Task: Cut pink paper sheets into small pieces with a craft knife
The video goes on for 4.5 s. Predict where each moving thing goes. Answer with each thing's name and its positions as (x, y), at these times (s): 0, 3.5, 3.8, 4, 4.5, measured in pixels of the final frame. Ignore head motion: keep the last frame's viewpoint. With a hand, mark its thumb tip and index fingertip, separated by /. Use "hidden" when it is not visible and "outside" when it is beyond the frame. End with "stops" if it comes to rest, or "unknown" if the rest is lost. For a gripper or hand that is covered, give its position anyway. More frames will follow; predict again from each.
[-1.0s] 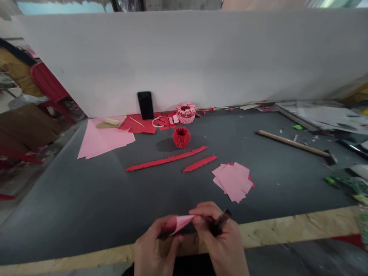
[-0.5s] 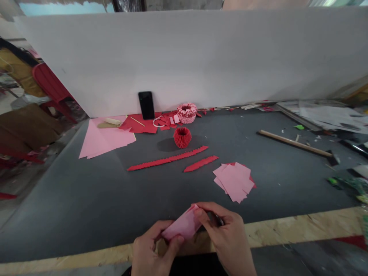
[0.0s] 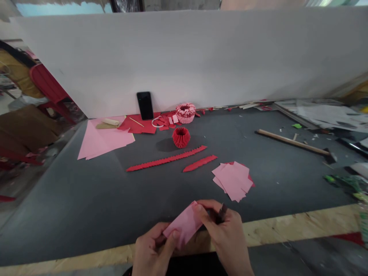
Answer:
craft knife: (221, 215) (208, 212) (197, 212) (189, 213) (215, 203)
folded pink paper: (184, 225) (172, 215) (171, 219) (169, 218) (170, 215)
left hand: (179, 229)/(180, 234) (154, 242)/(168, 238) unknown
right hand: (197, 204)/(194, 208) (188, 204)/(189, 216) (186, 205)/(183, 206) (185, 210)/(180, 208) (208, 198)/(207, 192)

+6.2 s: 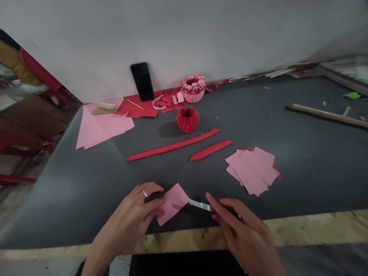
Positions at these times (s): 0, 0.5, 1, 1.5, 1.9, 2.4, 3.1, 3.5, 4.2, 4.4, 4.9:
craft knife: (210, 209) (198, 224) (193, 218) (196, 208) (202, 200) (201, 195) (191, 187) (196, 182) (197, 222) (207, 223) (221, 228)
folded pink paper: (171, 204) (172, 204) (172, 203) (175, 196) (176, 194) (177, 193) (176, 194) (176, 196) (172, 200) stops
small pink paper piece: hidden hidden hidden hidden hidden hidden hidden hidden (186, 212) (192, 207) (210, 205)
left hand: (155, 206)/(167, 203) (160, 206)/(173, 204) (166, 204)/(172, 200) (173, 203)/(182, 188) (168, 209)/(184, 191) (166, 212)/(182, 192) (166, 211)/(183, 191) (168, 206)/(180, 189) (156, 210)/(161, 192) (157, 208)/(161, 193) (169, 207)/(163, 190)
right hand: (223, 213)/(207, 197) (221, 226)/(197, 214) (211, 223)/(191, 209) (209, 218)/(196, 201) (213, 207)/(201, 197) (210, 199)/(200, 192) (199, 190)/(189, 183) (203, 187)/(195, 178) (194, 210)/(192, 192) (207, 211)/(200, 197) (219, 217)/(220, 195)

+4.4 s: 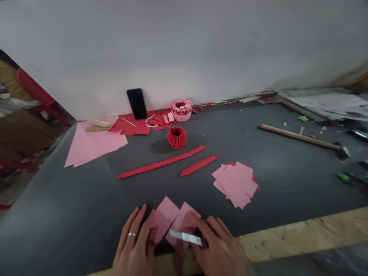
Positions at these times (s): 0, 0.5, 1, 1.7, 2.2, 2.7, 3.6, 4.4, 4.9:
craft knife: (197, 241) (211, 245) (238, 230) (238, 205) (223, 218) (212, 222) (191, 230) (190, 217) (182, 212)
folded pink paper: (162, 219) (163, 218) (165, 230) (158, 228) (159, 217) (153, 232) (163, 228) (166, 221) (163, 221)
small pink paper piece: (184, 225) (202, 223) (226, 203) (239, 185) stops
left hand: (148, 229)/(152, 211) (160, 226)/(155, 208) (159, 229)/(159, 229) (148, 225)/(131, 201) (151, 237)/(150, 214) (145, 234)/(153, 229) (160, 235)/(165, 217) (166, 234)/(171, 215) (165, 236)/(170, 216)
right hand: (196, 228)/(190, 214) (209, 234)/(208, 210) (239, 221)/(231, 197) (235, 204)/(241, 184) (219, 219)/(211, 204) (213, 225)/(203, 209) (203, 232)/(188, 220) (199, 216)/(187, 209) (192, 212)/(182, 206)

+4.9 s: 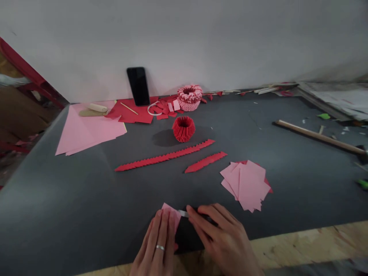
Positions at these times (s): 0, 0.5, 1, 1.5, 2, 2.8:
craft knife: (189, 215) (184, 213) (200, 206) (209, 226) (213, 234) (216, 236)
folded pink paper: (167, 223) (170, 224) (167, 231) (167, 232) (166, 233) (171, 231)
left hand: (168, 240)/(175, 218) (170, 239)/(176, 218) (160, 235)/(170, 216) (158, 238)/(158, 219) (153, 241)/(156, 215) (166, 234)/(167, 220)
right hand: (201, 217)/(189, 209) (190, 212)/(181, 205) (209, 215)/(202, 202) (220, 237)/(213, 221) (225, 246)/(214, 228) (221, 247)/(211, 228)

